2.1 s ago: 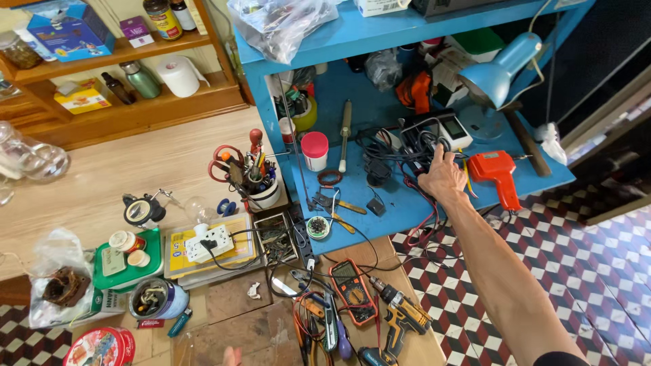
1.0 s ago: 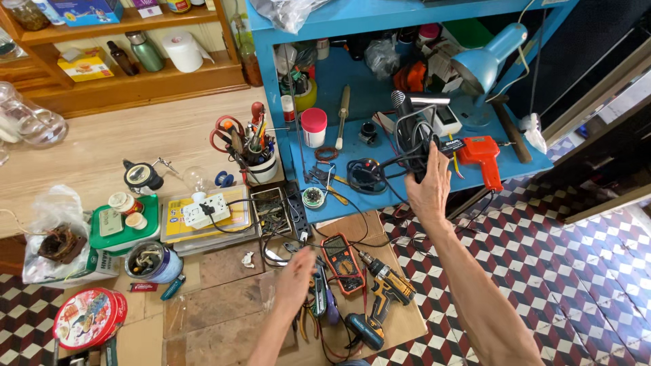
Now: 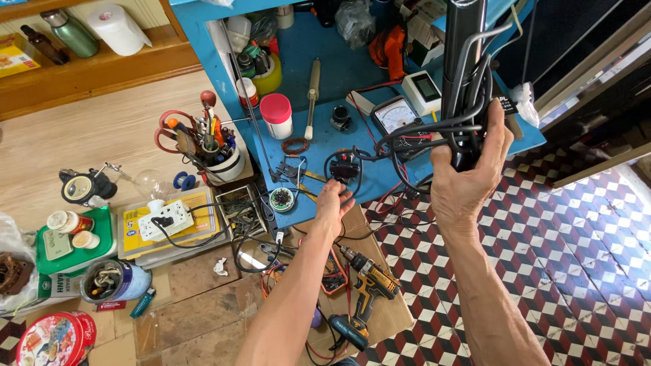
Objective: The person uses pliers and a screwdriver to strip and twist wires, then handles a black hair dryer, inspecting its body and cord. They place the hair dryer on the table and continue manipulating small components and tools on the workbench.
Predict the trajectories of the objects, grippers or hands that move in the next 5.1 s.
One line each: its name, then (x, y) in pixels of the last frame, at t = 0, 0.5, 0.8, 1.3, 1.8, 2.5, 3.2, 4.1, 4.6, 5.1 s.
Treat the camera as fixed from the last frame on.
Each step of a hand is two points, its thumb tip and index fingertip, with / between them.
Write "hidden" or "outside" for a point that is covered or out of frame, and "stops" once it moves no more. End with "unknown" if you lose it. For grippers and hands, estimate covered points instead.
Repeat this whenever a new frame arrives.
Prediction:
black hair dryer with cord: (464, 76) (471, 79) (448, 91) (184, 263) outside outside outside outside outside outside
left hand: (337, 184)/(336, 181) (327, 175)/(309, 161) (316, 227)/(305, 200) (108, 338)/(143, 319) outside outside outside outside outside outside
right hand: (443, 145)/(494, 107) (447, 147)/(507, 103) (443, 195)/(498, 130) (255, 332)/(251, 279) outside (275, 349)/(274, 323) (292, 335)/(289, 302) outside/(234, 350) (342, 277)/(343, 269) (365, 241)/(372, 245)

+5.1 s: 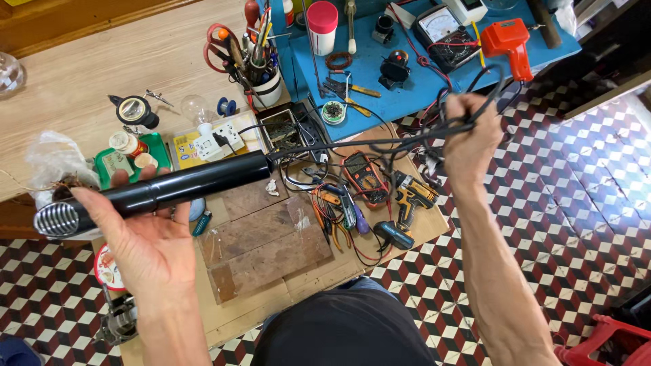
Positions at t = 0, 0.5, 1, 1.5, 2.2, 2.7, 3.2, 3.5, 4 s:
black hair dryer with cord: (137, 195) (186, 206) (172, 242) (178, 239) (172, 274) (164, 270) (159, 276) (159, 279) (148, 282)
left hand: (80, 196)/(123, 176) (183, 198)/(179, 198) (177, 221)/(180, 217) (163, 219)/(173, 219) (161, 251)/(175, 256) (147, 257)/(169, 258) (138, 264)/(163, 263) (144, 264)/(159, 265) (132, 266)/(150, 268)
right hand: (452, 102)/(455, 108) (344, 185)/(345, 164) (246, 259)/(237, 229) (244, 260)/(247, 240) (228, 289)/(233, 264) (226, 285)/(231, 262) (219, 294)/(227, 261) (226, 293)/(237, 272) (224, 291)/(217, 261)

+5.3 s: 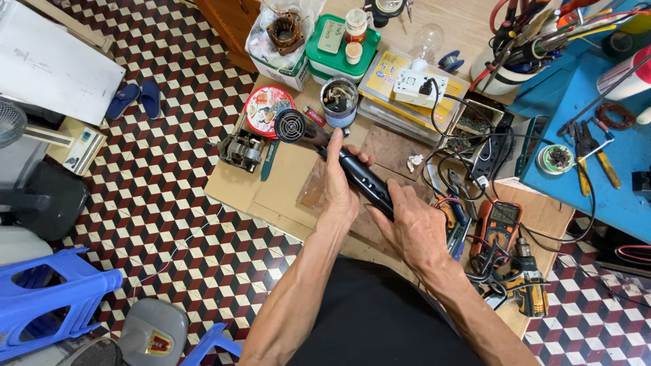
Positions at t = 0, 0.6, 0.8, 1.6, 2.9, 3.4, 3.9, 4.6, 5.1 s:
black hair dryer with cord: (332, 150) (337, 154) (336, 157) (360, 186) (357, 191) (355, 190) (354, 190) (316, 165) (321, 163)
left hand: (335, 134)/(348, 148) (336, 130)/(347, 144) (327, 133)/(336, 147) (342, 164)/(359, 176) (347, 170)/(362, 181) (344, 173)/(359, 181) (343, 174)/(359, 182) (301, 144)/(309, 153) (306, 136)/(307, 139)
right hand: (371, 209)/(389, 183) (388, 219)/(404, 186) (401, 232)/(415, 194) (415, 235)/(426, 212) (402, 233)/(406, 219) (402, 235)/(410, 212) (402, 236)/(408, 215) (408, 226)/(414, 209) (406, 227)/(407, 211)

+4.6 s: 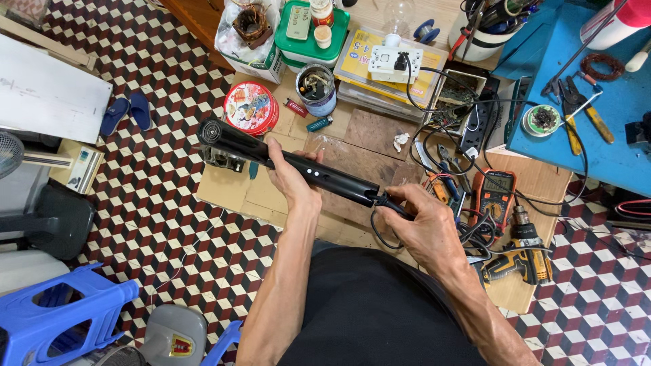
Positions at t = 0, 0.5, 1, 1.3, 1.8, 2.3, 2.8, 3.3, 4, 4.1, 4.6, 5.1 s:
black hair dryer with cord: (285, 161) (288, 159) (286, 155) (289, 142) (305, 152) (309, 154) (327, 163) (360, 174) (365, 176) (365, 175) (363, 178) (368, 178)
left hand: (269, 141)/(283, 148) (269, 133)/(275, 136) (267, 128)/(267, 133) (294, 129)/(282, 125) (300, 125)/(288, 130) (299, 128)/(293, 135) (307, 136)/(318, 146) (346, 148)/(346, 154) (344, 153)/(344, 156) (344, 153)/(344, 156) (348, 154)/(347, 160) (366, 154)/(380, 162)
right hand: (381, 211)/(388, 193) (380, 213)/(381, 196) (381, 211)/(381, 191) (387, 205)/(386, 188) (404, 187)/(393, 192) (406, 190)/(390, 189) (391, 212)/(388, 200) (394, 207)/(388, 195) (391, 203)/(385, 189) (389, 202)/(384, 188) (386, 208)/(382, 193) (369, 223)/(368, 208)

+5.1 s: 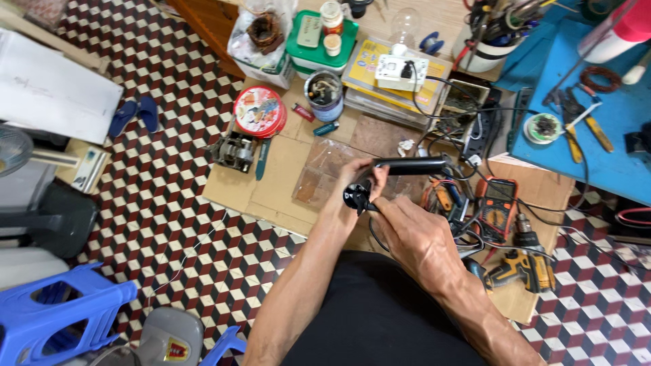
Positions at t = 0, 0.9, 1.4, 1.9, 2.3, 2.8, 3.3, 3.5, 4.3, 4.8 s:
black hair dryer with cord: (374, 179) (363, 174) (366, 177) (359, 172) (325, 137) (332, 131) (327, 134) (323, 132) (315, 137) (321, 138)
left hand: (371, 158)/(384, 167) (356, 149)/(367, 158) (348, 155)/(351, 160) (339, 148)/(340, 153) (307, 118)/(333, 116) (326, 105)/(335, 122) (313, 112)/(332, 123) (302, 114)/(330, 116) (281, 119)/(321, 117) (287, 111)/(321, 118)
right hand: (376, 220)/(376, 205) (383, 215)/(381, 201) (397, 204)/(393, 189) (406, 206)/(401, 193) (395, 201)/(391, 175) (351, 195)/(368, 176) (348, 201)/(368, 190) (345, 207)/(360, 192) (331, 203)/(339, 199) (342, 209)/(357, 197)

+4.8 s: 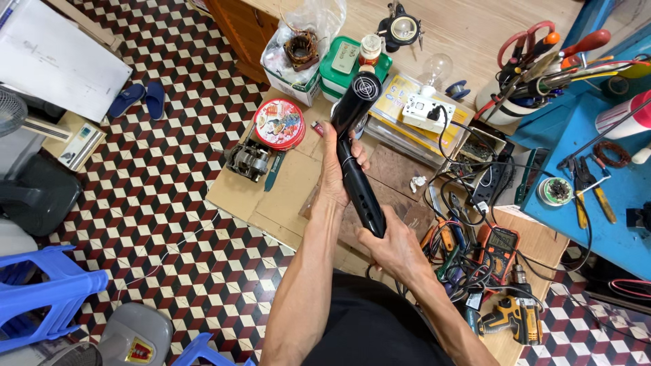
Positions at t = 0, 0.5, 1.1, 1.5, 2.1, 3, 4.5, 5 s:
black hair dryer with cord: (349, 158) (347, 157) (345, 148) (302, 140) (293, 137) (292, 134) (316, 154) (336, 153)
black tubular handle sleeve: hidden hidden (383, 221) (427, 258) (438, 261) (415, 259) hidden hidden
left hand: (320, 127)/(350, 138) (319, 132)/(352, 139) (313, 120)/(344, 130) (257, 109)/(295, 113) (245, 115)/(284, 116) (241, 117)/(288, 101) (284, 130)/(330, 116) (314, 146)/(354, 140)
right hand: (361, 232)/(374, 221) (363, 229)/(382, 221) (382, 248)/(384, 246) (421, 282)/(425, 259) (438, 280)/(440, 264) (419, 263)/(425, 228) (364, 233)/(360, 211) (362, 224)/(363, 203)

